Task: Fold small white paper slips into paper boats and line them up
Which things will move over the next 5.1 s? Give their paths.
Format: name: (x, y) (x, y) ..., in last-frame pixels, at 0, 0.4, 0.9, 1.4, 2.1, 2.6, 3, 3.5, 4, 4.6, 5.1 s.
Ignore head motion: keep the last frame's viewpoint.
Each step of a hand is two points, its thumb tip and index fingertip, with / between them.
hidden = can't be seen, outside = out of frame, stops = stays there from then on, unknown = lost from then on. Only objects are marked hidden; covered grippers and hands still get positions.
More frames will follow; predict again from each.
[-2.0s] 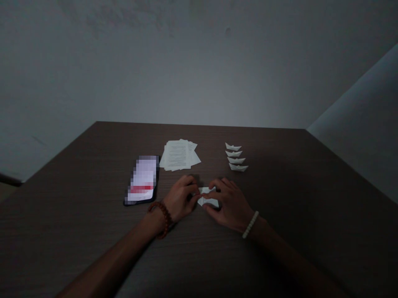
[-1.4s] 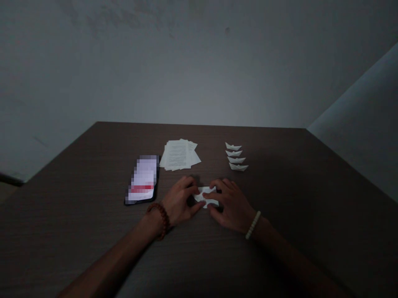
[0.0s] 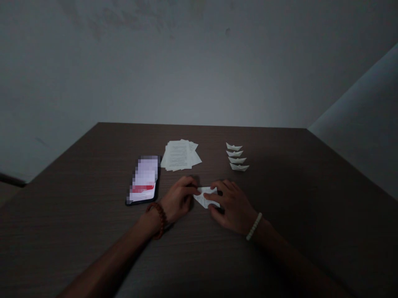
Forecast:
left hand: (188, 196)/(203, 196) (188, 196)/(203, 196) (189, 194)/(201, 194) (191, 203)/(200, 203) (198, 206)/(199, 206) (186, 198)/(190, 197) (182, 200)/(193, 196) (181, 200)/(194, 198) (182, 198)/(193, 197) (194, 210)/(203, 205) (207, 211)/(200, 206)
right hand: (211, 206)/(204, 198) (212, 209)/(202, 202) (215, 214)/(204, 212) (213, 215)/(204, 212) (212, 216)/(204, 212) (213, 215)/(204, 212) (212, 215)/(205, 212) (203, 210)/(195, 201) (213, 215)/(206, 212) (218, 211)/(210, 203) (221, 208)/(212, 201)

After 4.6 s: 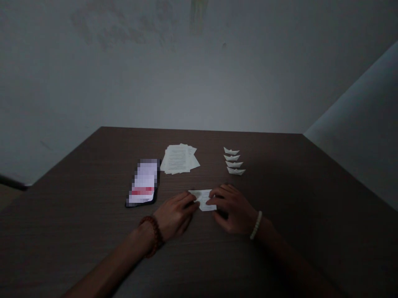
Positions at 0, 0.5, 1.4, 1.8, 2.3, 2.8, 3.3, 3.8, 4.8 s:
left hand: (191, 213)/(201, 208) (205, 214)/(198, 209) (199, 210)/(202, 207) (193, 219)/(204, 217) (192, 221)/(204, 217) stops
right hand: (215, 214)/(207, 206) (219, 211)/(209, 204) (210, 206)/(207, 203) (210, 204)/(208, 201) (208, 200)/(209, 200) (206, 199)/(207, 200) (206, 199)/(207, 200) (207, 199)/(206, 194) (213, 214)/(209, 214)

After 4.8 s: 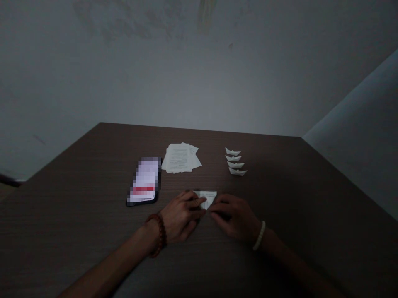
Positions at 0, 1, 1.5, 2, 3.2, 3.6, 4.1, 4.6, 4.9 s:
left hand: (195, 222)/(207, 217) (197, 223)/(209, 215) (196, 223)/(208, 216) (197, 223)/(208, 215) (196, 208)/(207, 203) (198, 204)/(203, 195) (197, 202)/(201, 194) stops
right hand: (214, 213)/(210, 213) (210, 207)/(211, 206) (217, 198)/(218, 197) (216, 204)/(213, 202) (210, 202)/(212, 193) (209, 202)/(210, 193) (208, 202)/(208, 192) stops

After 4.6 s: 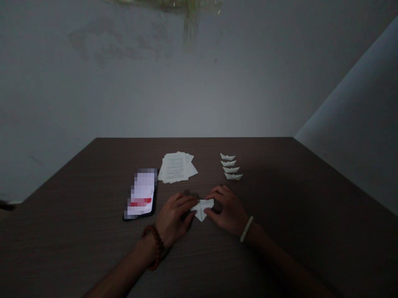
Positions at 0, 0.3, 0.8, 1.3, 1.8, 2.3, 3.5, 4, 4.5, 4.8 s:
left hand: (194, 211)/(200, 203) (194, 211)/(200, 204) (193, 212)/(199, 201) (193, 212)/(200, 202) (193, 212)/(201, 202) (192, 214)/(202, 206) (192, 214)/(201, 207) (189, 205)/(190, 201) (187, 205)/(187, 203) (188, 205)/(187, 205)

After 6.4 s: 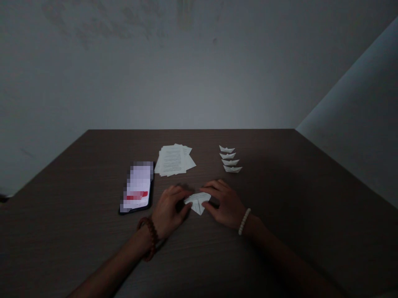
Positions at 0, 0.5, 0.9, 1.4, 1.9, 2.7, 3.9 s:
left hand: (190, 203)/(193, 196) (195, 203)/(196, 200) (194, 202)/(196, 202) (194, 202)/(197, 205) stops
right hand: (204, 204)/(198, 191) (205, 204)/(201, 196) (205, 199)/(204, 199) (206, 200)/(201, 202) (213, 201)/(199, 202) (208, 194)/(207, 195) (211, 196)/(211, 195)

